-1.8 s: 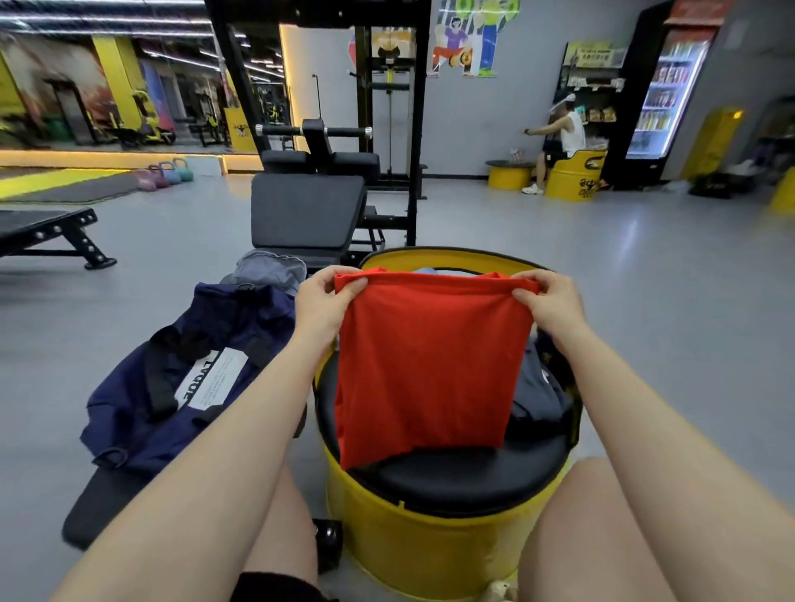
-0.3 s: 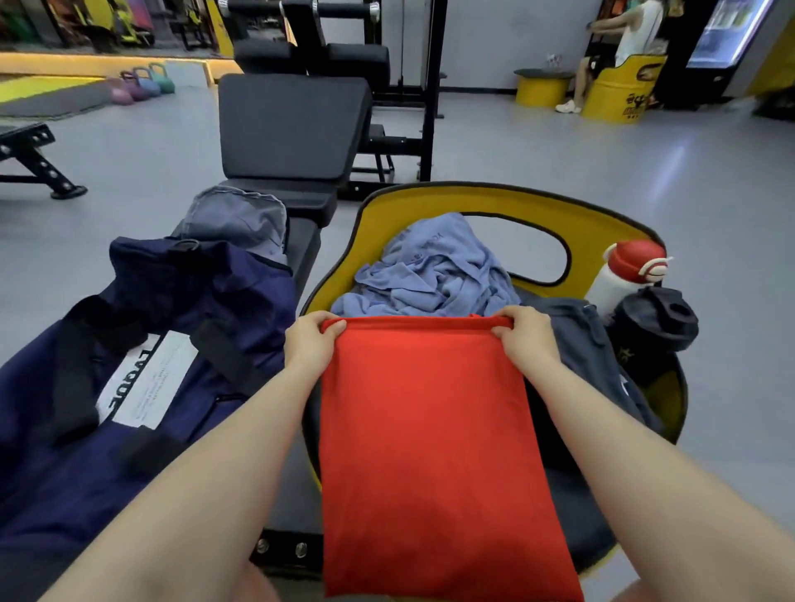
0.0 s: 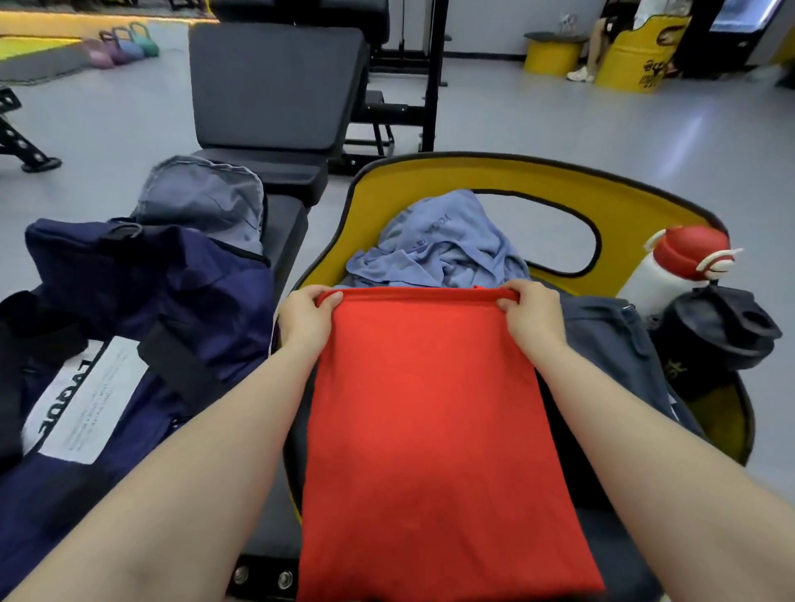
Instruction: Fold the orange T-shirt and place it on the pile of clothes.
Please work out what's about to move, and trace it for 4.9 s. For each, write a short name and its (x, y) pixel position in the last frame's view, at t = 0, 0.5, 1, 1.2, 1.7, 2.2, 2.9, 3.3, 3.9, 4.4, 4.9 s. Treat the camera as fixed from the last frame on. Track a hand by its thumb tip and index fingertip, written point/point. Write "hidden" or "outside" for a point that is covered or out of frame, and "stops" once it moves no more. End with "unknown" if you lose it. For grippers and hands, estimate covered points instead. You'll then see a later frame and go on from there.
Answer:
left hand: (336, 289)/(334, 290) (343, 296)/(341, 281) (404, 338)/(399, 302) (379, 335)/(369, 303) (394, 352)/(382, 317) (380, 413)/(375, 380) (391, 464)/(388, 421) (363, 473)/(357, 418) (372, 517)/(374, 459) (357, 575)/(338, 486) (308, 564)/(328, 529)
right hand: (507, 297)/(498, 292) (492, 284)/(505, 268) (453, 337)/(455, 300) (464, 332)/(479, 302) (424, 350)/(436, 312) (477, 414)/(484, 375) (463, 463)/(465, 410) (501, 460)/(520, 417) (478, 533)/(478, 457) (533, 582)/(527, 483) (567, 593)/(539, 540)

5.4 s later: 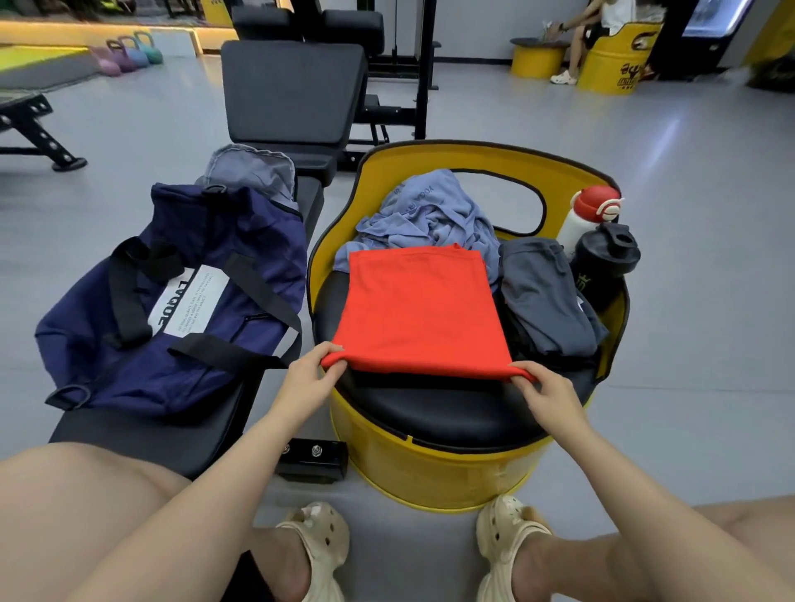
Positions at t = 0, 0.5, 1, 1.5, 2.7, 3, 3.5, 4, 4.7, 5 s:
orange T-shirt: (422, 310) (424, 350) (431, 387) (432, 372) (422, 360) (423, 357) (424, 356) (427, 359) (423, 351) (423, 351)
left hand: (343, 364)/(350, 359) (339, 389)/(340, 395) (336, 394)/(337, 407) (333, 331)/(339, 330) (338, 332)/(337, 354) (336, 328)/(335, 345) (370, 321)/(361, 307) (379, 307)/(377, 309) (403, 318)/(408, 305) (413, 354)/(411, 334)
right hand: (514, 376)/(505, 367) (536, 393)/(525, 392) (543, 396)/(531, 399) (533, 347)/(524, 350) (505, 343)/(519, 340) (513, 347)/(512, 347) (480, 345)/(487, 340) (470, 325)/(470, 323) (456, 319)/(453, 315) (436, 351)/(441, 329)

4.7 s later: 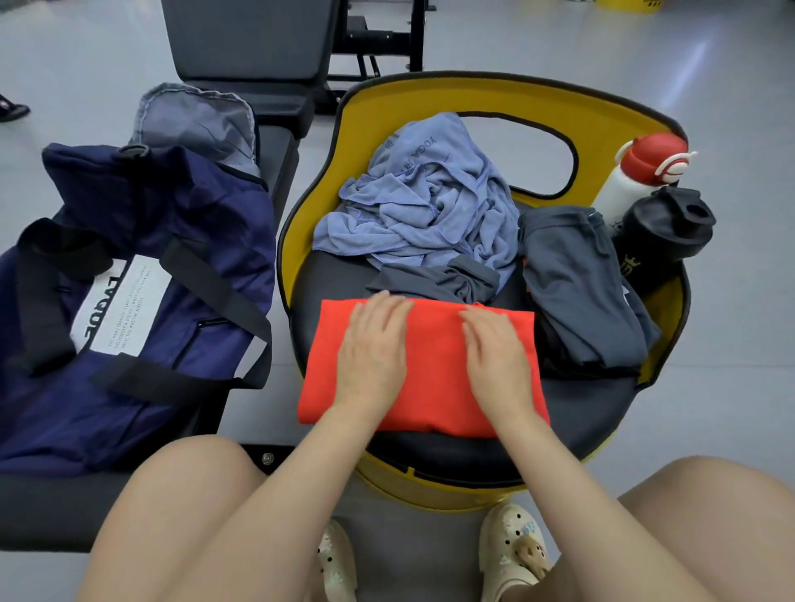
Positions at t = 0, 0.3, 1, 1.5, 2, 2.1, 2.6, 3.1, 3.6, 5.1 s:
orange T-shirt: (432, 366) (432, 366) (432, 366) (432, 366) (419, 372) (418, 371) (414, 374) (423, 367) (442, 362) (504, 369)
left hand: (399, 324)/(406, 304) (413, 365)/(410, 335) (380, 341)/(371, 305) (373, 345)/(367, 315) (317, 347)/(310, 374) (320, 348)/(312, 376) (335, 348)/(330, 362) (359, 334)/(361, 315) (383, 329)/(385, 305) (486, 362)/(476, 319)
right hand: (468, 323)/(464, 313) (442, 361)/(448, 329) (454, 355)/(468, 319) (476, 353)/(499, 320) (452, 362)/(462, 322) (431, 363)/(439, 321) (421, 370)/(437, 325) (421, 373)/(433, 321) (423, 392)/(429, 363) (525, 388)/(540, 322)

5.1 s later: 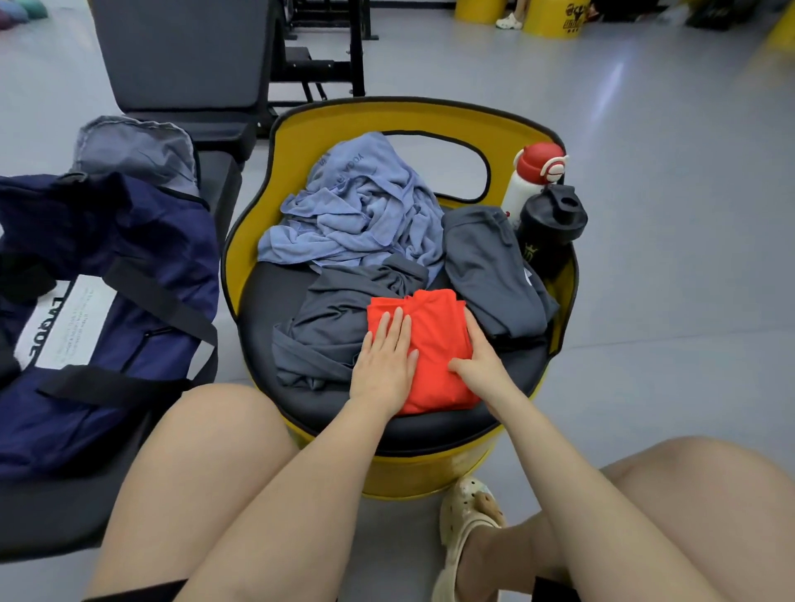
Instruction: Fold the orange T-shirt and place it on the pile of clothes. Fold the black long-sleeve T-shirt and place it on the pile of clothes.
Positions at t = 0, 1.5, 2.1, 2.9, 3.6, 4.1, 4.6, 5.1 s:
orange T-shirt: (432, 350) (395, 339) (395, 339) (394, 315) (389, 284) (393, 266) stops
black T-shirt with white stripes: (338, 320) (318, 293) (294, 290) (278, 279) (278, 279) (278, 279) (259, 288) (161, 180)
left hand: (414, 344)/(404, 308) (345, 325)/(334, 291) (310, 311)/(292, 283) (386, 322)/(379, 296) (389, 301)/(384, 277) (317, 311)/(325, 284) (270, 252)/(270, 251) (170, 93)/(175, 87)
right hand: (448, 363)/(458, 306) (395, 348)/(398, 313) (397, 342)/(405, 314) (396, 327)/(399, 297) (401, 302)/(407, 273) (353, 304)/(344, 265) (320, 254)/(318, 246) (315, 120)/(309, 133)

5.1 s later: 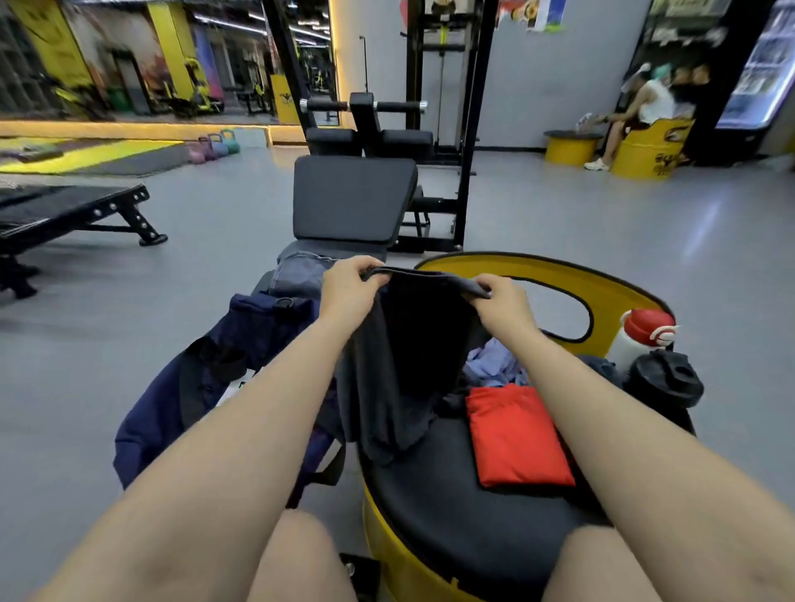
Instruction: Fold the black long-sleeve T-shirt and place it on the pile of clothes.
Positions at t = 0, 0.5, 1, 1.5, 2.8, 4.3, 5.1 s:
black T-shirt with white stripes: (404, 354) (436, 222) (529, 153) (588, 21) outside (631, 31) (699, 89)
left hand: (384, 273)/(385, 267) (402, 28)/(403, 27) outside outside outside outside outside
right hand: (471, 292)/(466, 301) (511, 68)/(498, 68) outside (488, 146)/(478, 126) (564, 102)/(563, 100) outside outside

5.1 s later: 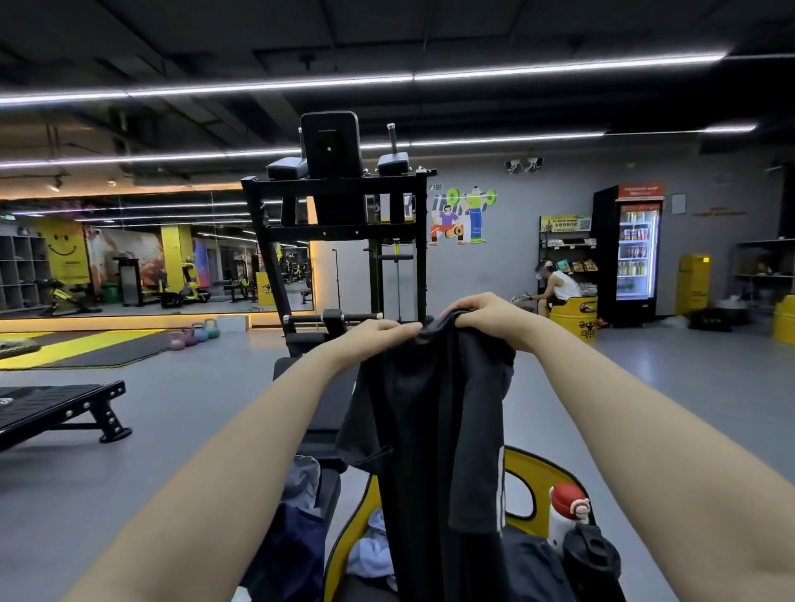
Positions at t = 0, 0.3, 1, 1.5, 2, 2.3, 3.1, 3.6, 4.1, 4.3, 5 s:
black T-shirt with white stripes: (432, 447) (436, 454) (423, 451) (411, 453) (413, 444) (403, 452) (404, 459) (418, 444) (432, 453) (430, 452) (431, 443)
left hand: (418, 326)/(418, 338) (442, 335)/(437, 329) (427, 353)/(430, 353) (384, 304)/(391, 304) (412, 285)/(420, 286) (376, 280)/(382, 280) (317, 288)/(315, 293) (310, 279)/(309, 290) (337, 327)/(341, 333) (325, 320)/(320, 323) (309, 271)/(308, 277)
right hand: (455, 321)/(438, 321) (433, 337)/(426, 328) (443, 320)/(434, 318) (474, 365)/(451, 357) (423, 412)/(418, 378) (457, 401)/(450, 397) (480, 324)/(475, 325) (496, 287)/(497, 284) (517, 270)/(514, 267) (517, 277)/(517, 278) (526, 280)/(533, 290)

